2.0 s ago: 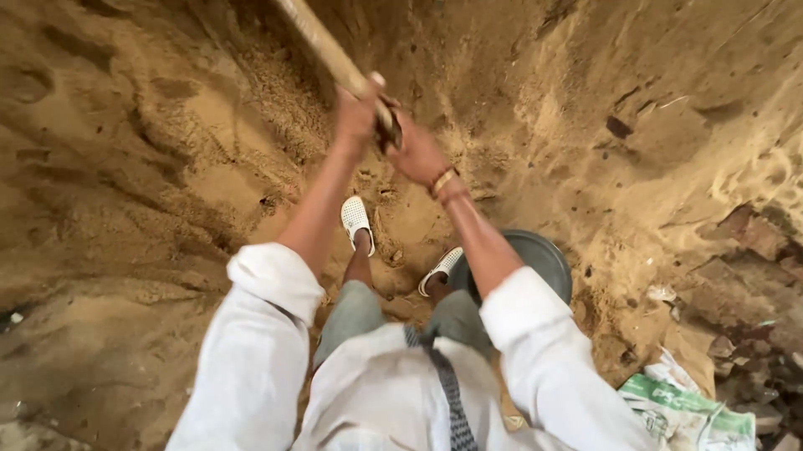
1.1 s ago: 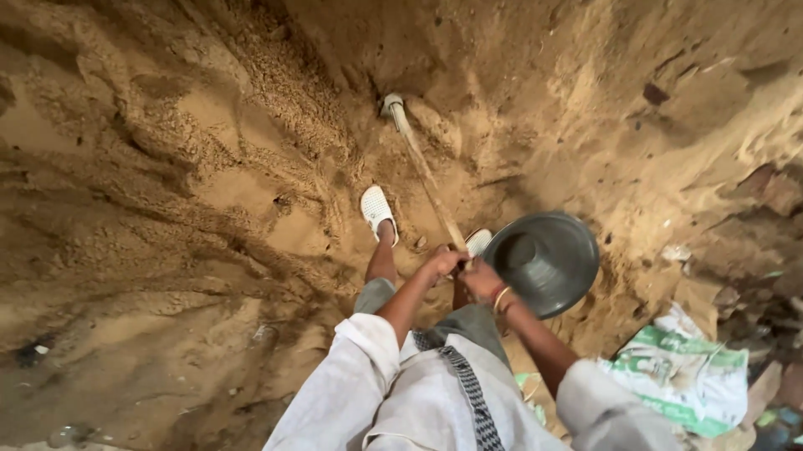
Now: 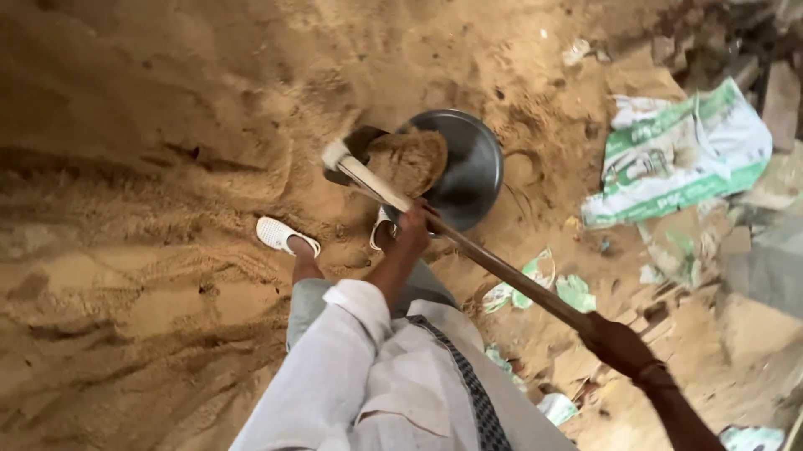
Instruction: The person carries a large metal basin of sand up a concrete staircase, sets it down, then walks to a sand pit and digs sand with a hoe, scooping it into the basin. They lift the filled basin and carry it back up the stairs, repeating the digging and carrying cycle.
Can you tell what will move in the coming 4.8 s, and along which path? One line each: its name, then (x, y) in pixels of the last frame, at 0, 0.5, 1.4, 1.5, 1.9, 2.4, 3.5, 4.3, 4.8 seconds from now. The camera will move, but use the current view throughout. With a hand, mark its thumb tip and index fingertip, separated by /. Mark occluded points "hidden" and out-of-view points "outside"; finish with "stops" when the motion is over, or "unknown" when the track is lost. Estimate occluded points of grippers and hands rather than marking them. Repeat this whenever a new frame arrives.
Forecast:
wooden-handled hoe: (420, 215) (292, 111) (296, 228) (298, 221) (337, 220) (431, 223) (325, 261) (349, 246) (436, 227)
left hand: (418, 195)/(422, 200) (322, 114)/(324, 124) (341, 257)/(347, 272) (335, 233)/(342, 246) (341, 191)/(343, 198) (432, 202)/(438, 214) (395, 292)/(398, 305) (357, 220)/(365, 222) (436, 212)/(444, 220)
right hand: (578, 336)/(585, 321) (374, 245)/(384, 232) (315, 289)/(320, 290) (306, 269)/(313, 271) (469, 359)/(465, 333) (571, 344)/(572, 332) (394, 328)/(390, 329) (517, 368)/(513, 338) (584, 367)/(581, 359)

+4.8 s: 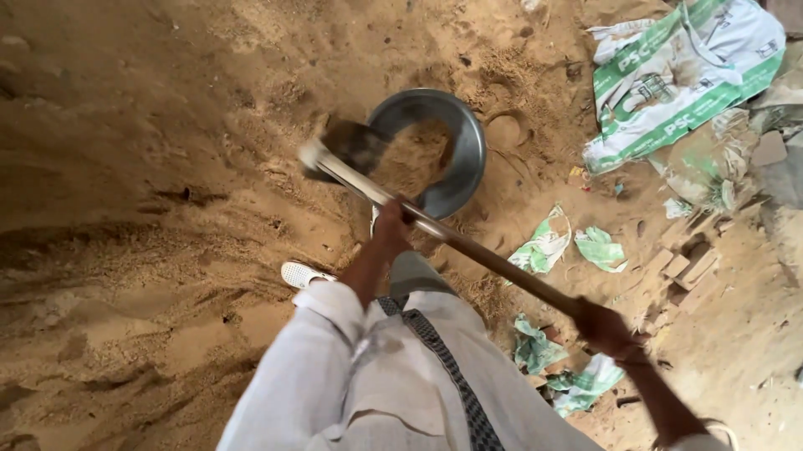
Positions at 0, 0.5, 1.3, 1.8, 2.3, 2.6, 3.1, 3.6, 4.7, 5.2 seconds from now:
wooden-handled hoe: (401, 210) (282, 154) (302, 257) (347, 242) (371, 219) (266, 224) (219, 241) (212, 228) (286, 200) (286, 200)
left hand: (399, 196)/(410, 202) (314, 182)/(325, 193) (319, 276)/(329, 280) (325, 226)/(338, 229) (356, 202)/(364, 203) (276, 214)/(283, 213) (240, 287)/(237, 294) (236, 293)/(212, 276) (371, 124)/(354, 119) (383, 107)/(365, 109)
right hand: (575, 315)/(573, 308) (338, 252)/(343, 241) (307, 312)/(309, 315) (535, 338)/(529, 317) (547, 321)/(550, 313) (377, 334)/(377, 302) (390, 356)/(396, 342) (450, 311)/(455, 300) (458, 209)/(469, 210) (462, 203)/(465, 210)

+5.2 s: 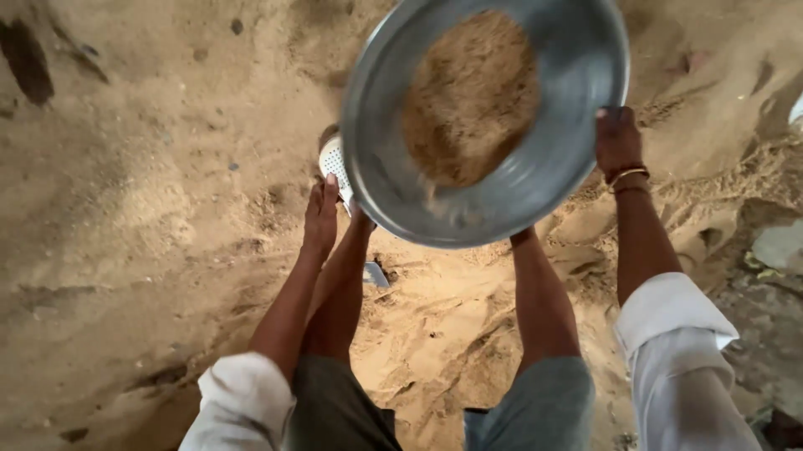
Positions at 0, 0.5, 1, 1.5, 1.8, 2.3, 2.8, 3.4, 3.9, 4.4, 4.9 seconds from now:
large metal basin: (483, 110) (456, 116) (476, 290) outside outside outside outside hidden hidden hidden hidden
left hand: (331, 179)/(325, 177) (345, 182)/(353, 183) (299, 342)/(289, 306) unknown
right hand: (603, 107)/(619, 105) (584, 38)/(592, 26) (635, 263)/(646, 243) outside outside outside outside unknown

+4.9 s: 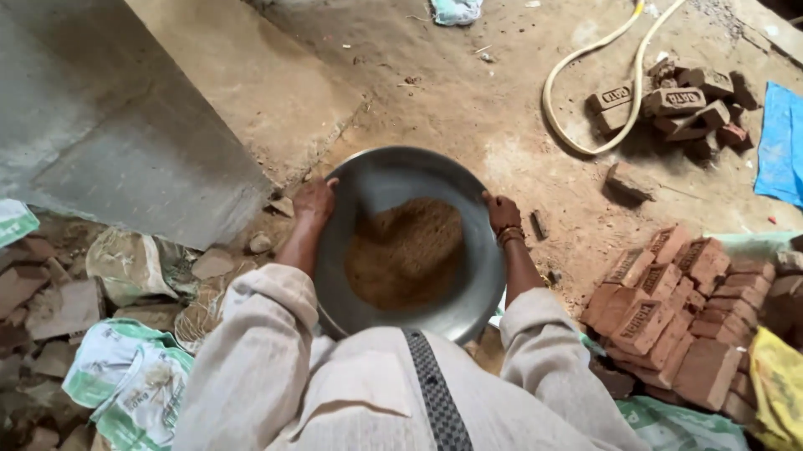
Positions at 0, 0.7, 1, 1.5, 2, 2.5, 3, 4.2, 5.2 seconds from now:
large metal basin: (406, 248) (399, 134) (361, 78) (288, 3) outside outside outside outside outside
left hand: (336, 179)/(323, 191) (318, 81)/(305, 95) (274, 37)/(263, 56) outside/(182, 2) outside outside outside outside outside
right hand: (483, 191)/(492, 214) (458, 64)/(470, 87) (409, 4)/(423, 23) outside outside outside outside outside outside

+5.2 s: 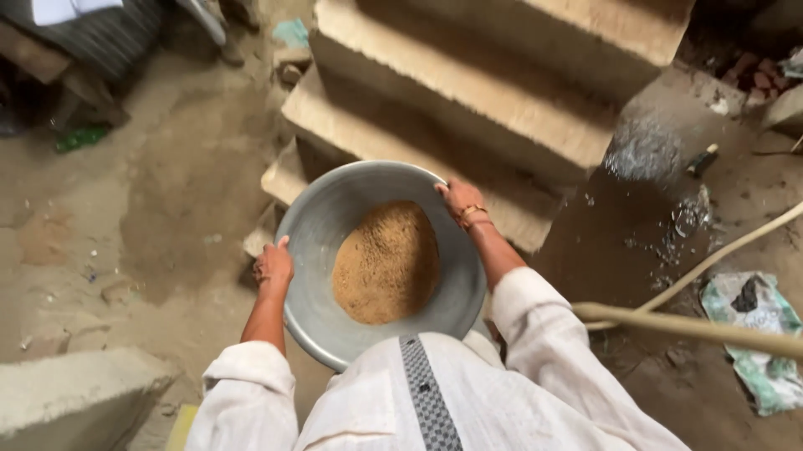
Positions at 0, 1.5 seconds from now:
large metal basin: (381, 266) (415, 33)
left hand: (286, 233)/(273, 247) outside
right hand: (437, 184)/(449, 188) outside

